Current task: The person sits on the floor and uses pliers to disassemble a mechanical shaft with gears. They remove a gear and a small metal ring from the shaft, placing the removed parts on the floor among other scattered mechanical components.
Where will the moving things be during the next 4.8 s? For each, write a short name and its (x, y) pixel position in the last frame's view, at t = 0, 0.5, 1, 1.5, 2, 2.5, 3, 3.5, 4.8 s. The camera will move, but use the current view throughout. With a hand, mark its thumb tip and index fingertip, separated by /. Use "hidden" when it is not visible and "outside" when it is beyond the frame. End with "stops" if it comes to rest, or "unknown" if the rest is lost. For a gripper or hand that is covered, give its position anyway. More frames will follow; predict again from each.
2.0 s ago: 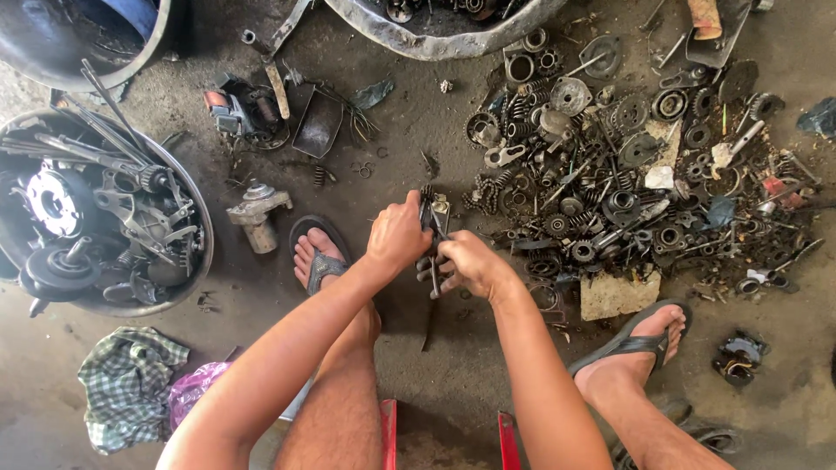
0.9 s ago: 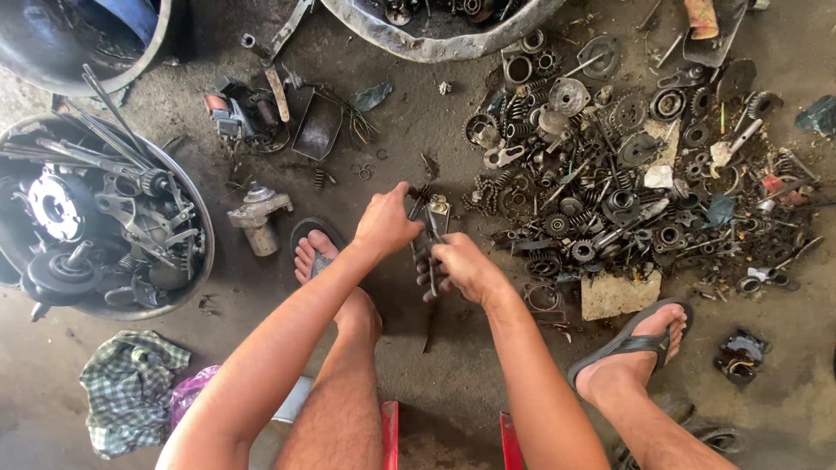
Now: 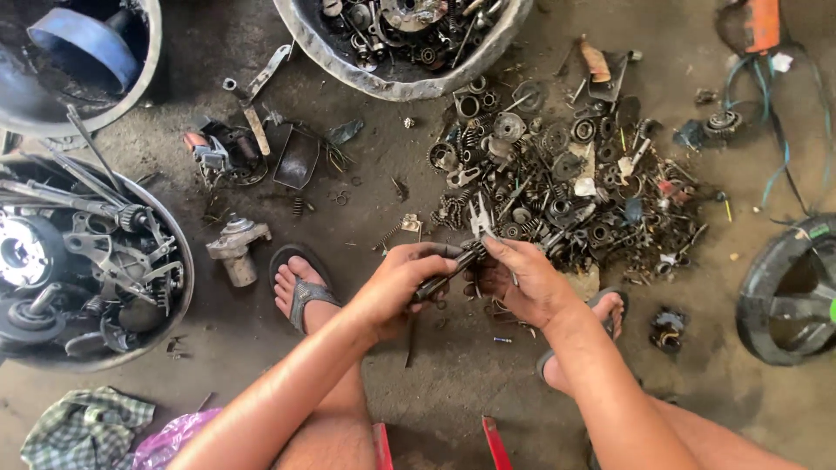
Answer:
metal circlip pliers: (483, 227) (472, 227) (440, 229) (434, 220) (441, 218) (443, 218) (448, 213) stops
dark splined shaft with gear: (451, 270) (443, 272) (413, 271) (411, 271) (409, 268) (412, 268) stops
left hand: (452, 263)/(457, 255) (450, 268)/(448, 263) (411, 263)/(410, 275) (408, 268)/(409, 271) (405, 263)/(412, 250) (407, 265)/(412, 249) (409, 270)/(416, 256) stops
right hand: (486, 238)/(476, 249) (477, 240)/(470, 247) (446, 241)/(440, 246) (445, 238)/(430, 236) (439, 240)/(438, 239) stops

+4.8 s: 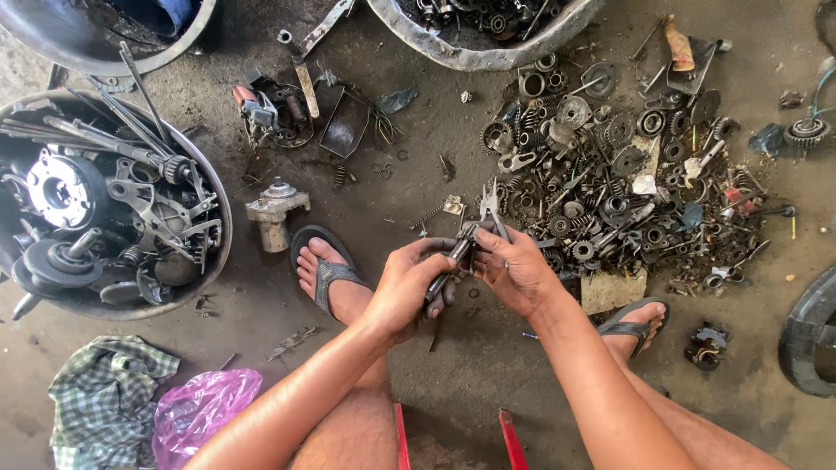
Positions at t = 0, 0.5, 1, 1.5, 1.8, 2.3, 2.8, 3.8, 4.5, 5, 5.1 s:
metal circlip pliers: (490, 209) (490, 209) (483, 208) (481, 211) (480, 212) (477, 205) (474, 204) (432, 235) (426, 235) stops
dark splined shaft with gear: (449, 261) (449, 260) (444, 251) (441, 252) (439, 252) (451, 249) (448, 246) (401, 220) (401, 219) (409, 220) (408, 220)
left hand: (447, 260)/(452, 248) (446, 258)/(450, 243) (442, 251)/(442, 237) (439, 247)/(437, 256) (437, 247)/(439, 254) (448, 266)/(442, 244) (440, 260)/(441, 240) (404, 215)/(401, 208) (404, 217)/(399, 207) (408, 224)/(398, 207) (410, 226)/(400, 208)
right hand: (476, 231)/(477, 228) (478, 232)/(478, 229) (468, 224)/(468, 223) (467, 229)/(465, 225) (467, 229)/(466, 227) (471, 230)/(468, 224) (464, 226)/(462, 223) (432, 265)/(431, 264) (432, 258)/(432, 258) (421, 255)/(423, 257) (422, 259)/(423, 259)

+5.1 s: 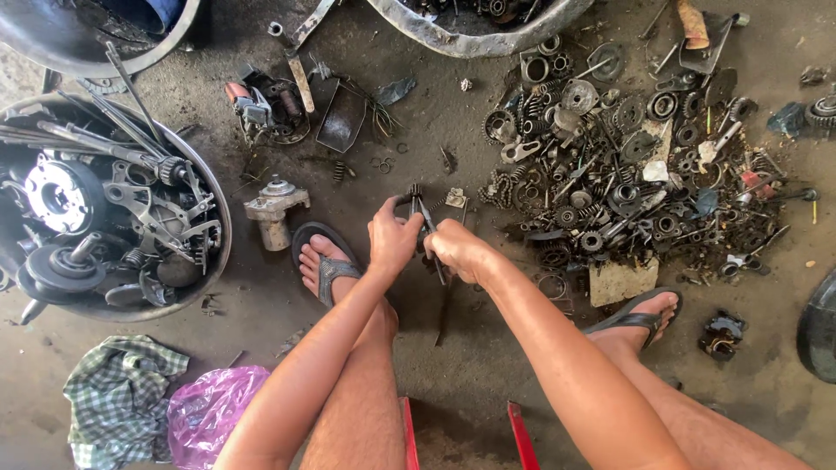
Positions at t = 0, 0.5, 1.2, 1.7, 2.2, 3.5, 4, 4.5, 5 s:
metal circlip pliers: (430, 227) (434, 233) (431, 231) (428, 228) (429, 228) (457, 234) (434, 220) stops
dark splined shaft with gear: (413, 213) (414, 213) (415, 213) (415, 211) (416, 212) (395, 206) (395, 199) (402, 206) (411, 208)
left hand: (414, 219)/(404, 200) (416, 222)/(405, 203) (416, 221)/(404, 202) (417, 218)/(403, 199) (419, 219)/(405, 198) (394, 192)/(396, 205) (397, 184)/(395, 199) (404, 191)/(401, 202) (404, 198)/(405, 205)
right hand: (427, 252)/(429, 253) (429, 258)/(424, 255) (432, 252)/(428, 255) (433, 248)/(432, 255) (431, 249)/(430, 258) (452, 265)/(443, 260) (436, 245)/(425, 243) (436, 245)/(432, 247) (444, 249)/(442, 246)

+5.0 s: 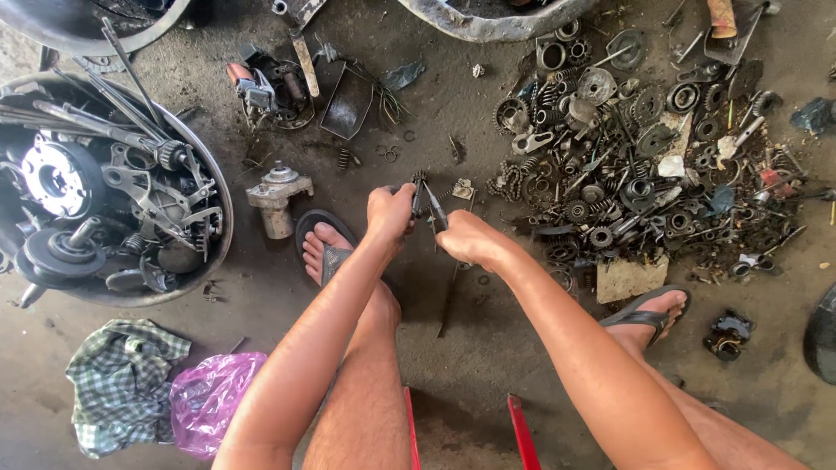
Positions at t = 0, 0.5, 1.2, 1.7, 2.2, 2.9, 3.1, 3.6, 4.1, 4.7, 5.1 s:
metal circlip pliers: (438, 214) (438, 212) (437, 212) (435, 213) (434, 213) (435, 224) (432, 228) (433, 228) (435, 231) (432, 229) (430, 227)
left hand: (410, 189)/(411, 196) (415, 190)/(413, 194) (415, 193)/(409, 190) (414, 191)/(411, 189) (417, 191)/(413, 187) (419, 193)/(414, 196) (419, 195)/(413, 199) (391, 187)/(414, 193) (384, 183)/(415, 187) stops
right hand: (450, 243)/(448, 239) (448, 227)/(443, 240) (441, 225)/(437, 236) (433, 231)/(428, 239) (432, 230)/(426, 238) (433, 248)/(431, 254) (431, 252)/(429, 259) (427, 256)/(425, 262) (429, 260)/(423, 255) (434, 259)/(423, 250) (432, 254)/(421, 248)

